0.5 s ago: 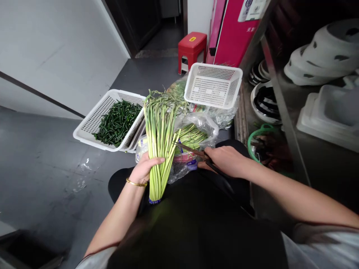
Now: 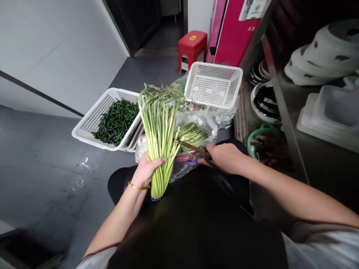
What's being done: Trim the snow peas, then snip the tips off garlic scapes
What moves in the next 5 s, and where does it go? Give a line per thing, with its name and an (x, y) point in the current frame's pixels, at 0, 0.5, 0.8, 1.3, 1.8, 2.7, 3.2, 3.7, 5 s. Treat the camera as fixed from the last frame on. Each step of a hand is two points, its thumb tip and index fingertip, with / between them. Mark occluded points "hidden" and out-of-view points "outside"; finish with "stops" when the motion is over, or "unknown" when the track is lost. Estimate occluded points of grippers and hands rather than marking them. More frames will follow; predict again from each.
bunch of garlic scapes: (161, 143) (162, 143) (160, 143) (161, 143) (161, 142) (160, 143) (157, 146) (151, 149) (147, 144)
black-handled scissors: (203, 152) (205, 152) (209, 153) (216, 145) (198, 161) (185, 151) (173, 153) (193, 176) (186, 174)
left hand: (168, 159)/(165, 152) (171, 159)/(167, 149) (169, 157)/(165, 149) (169, 157)/(165, 150) (169, 158)/(165, 150) (168, 152)/(166, 148) (158, 153)/(158, 149) (157, 156)/(155, 148) (152, 160)/(152, 147)
right hand: (197, 160)/(209, 153) (198, 159)/(210, 155) (204, 161)/(215, 157) (207, 156)/(215, 158) (195, 168)/(207, 159) (180, 156)/(181, 153) (175, 162)/(177, 160) (189, 183)/(197, 174) (182, 184)/(193, 173)

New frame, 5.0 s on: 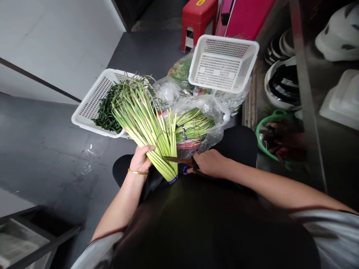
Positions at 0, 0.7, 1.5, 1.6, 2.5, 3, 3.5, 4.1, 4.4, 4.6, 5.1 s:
black-handled scissors: (191, 162) (193, 163) (196, 164) (193, 163) (191, 165) (201, 147) (192, 151) (179, 137) (221, 146) (231, 146) (224, 137)
left hand: (156, 147)/(154, 134) (160, 147)/(156, 132) (158, 146)/(155, 134) (156, 147)/(154, 134) (157, 148)/(153, 133) (158, 145)/(154, 132) (151, 145)/(152, 130) (144, 146)/(148, 132) (144, 147)/(150, 134) (150, 145)/(157, 133) (144, 147)/(157, 139)
right hand: (186, 171)/(198, 161) (187, 173)/(200, 162) (190, 173)/(202, 164) (188, 173)/(201, 164) (185, 173)/(196, 166) (194, 154)/(196, 162) (187, 157)/(192, 159) (181, 143)/(184, 141) (210, 146)/(221, 156) (219, 146)/(233, 157) (208, 134)/(227, 138)

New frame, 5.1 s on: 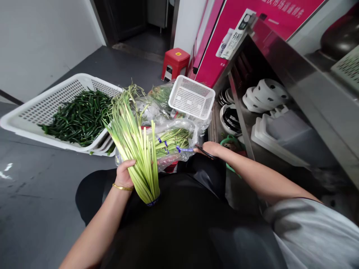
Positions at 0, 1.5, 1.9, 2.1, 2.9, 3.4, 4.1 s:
bunch of garlic scapes: (135, 146) (127, 141) (27, 123) (29, 133) (35, 130) (37, 138) (153, 150)
black-handled scissors: (204, 152) (192, 158) (188, 167) (187, 168) (180, 169) (183, 165) (189, 160)
left hand: (134, 161)/(147, 153) (130, 165)/(148, 151) (44, 149)/(74, 127) (44, 150)/(67, 132) (42, 132)/(63, 125) (44, 141)/(67, 128) (156, 167)/(161, 159)
right hand: (192, 150)/(205, 154) (188, 162)/(193, 168) (186, 173)/(190, 176) (185, 175)/(189, 178) (178, 177)/(182, 177) (180, 173)/(183, 174) (184, 168)/(189, 164)

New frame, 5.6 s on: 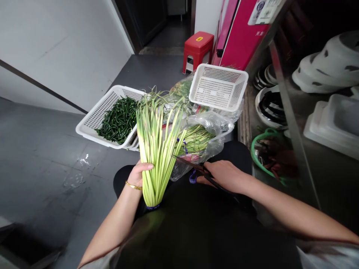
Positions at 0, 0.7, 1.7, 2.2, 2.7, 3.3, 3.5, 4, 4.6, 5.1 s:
black-handled scissors: (202, 170) (201, 176) (207, 163) (205, 159) (209, 159) (216, 154) (208, 158) (215, 158) (212, 156) (212, 158)
left hand: (154, 167)/(161, 150) (150, 166)/(161, 159) (151, 166)/(162, 153) (154, 167)/(164, 152) (151, 168)/(166, 160) (154, 167)/(168, 156) (156, 168)/(168, 154) (152, 168)/(161, 150) (151, 169)/(161, 149) (151, 168)/(160, 147)
right hand: (195, 179)/(208, 175) (196, 182)/(206, 185) (201, 172)/(207, 172) (201, 168)/(208, 165) (203, 166)/(208, 165) (209, 162)/(219, 164) (204, 166)/(213, 163) (208, 164)/(219, 166) (204, 162)/(215, 162) (206, 163)/(217, 162)

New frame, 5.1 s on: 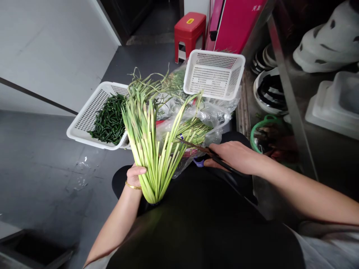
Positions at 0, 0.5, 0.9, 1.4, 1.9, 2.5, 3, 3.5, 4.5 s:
black-handled scissors: (209, 153) (209, 144) (219, 139) (217, 135) (217, 131) (221, 131) (214, 132) (225, 137) (217, 143)
left hand: (146, 169)/(154, 146) (146, 169)/(154, 145) (145, 167)/(152, 146) (150, 171)/(154, 146) (156, 173)/(157, 148) (157, 172)/(158, 148) (157, 172)/(158, 149) (160, 167)/(160, 147) (160, 167)/(160, 147)
right hand: (204, 159)/(215, 157) (204, 151)/(212, 150) (209, 147)/(222, 147) (210, 143)/(220, 141) (208, 140)/(220, 137) (212, 139)/(226, 138) (206, 139)/(217, 140) (218, 143)/(226, 148) (210, 150)/(221, 149)

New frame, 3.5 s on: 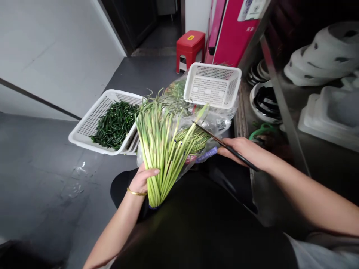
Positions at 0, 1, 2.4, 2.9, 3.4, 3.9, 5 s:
bunch of garlic scapes: (158, 152) (157, 152) (154, 155) (151, 158) (151, 156) (132, 171) (134, 175)
black-handled scissors: (222, 143) (215, 149) (224, 152) (195, 170) (195, 170) (187, 178) (180, 174)
left hand: (160, 172)/(160, 152) (160, 172)/(160, 153) (158, 169)/(161, 158) (155, 168)/(157, 155) (156, 168)/(158, 156) (138, 181)/(142, 172) (137, 186)/(140, 178)
right hand: (216, 150)/(224, 154) (208, 156)/(219, 155) (219, 160)/(228, 166) (190, 180)/(203, 172) (189, 179)/(202, 173) (181, 187)/(192, 181) (175, 182)/(186, 178)

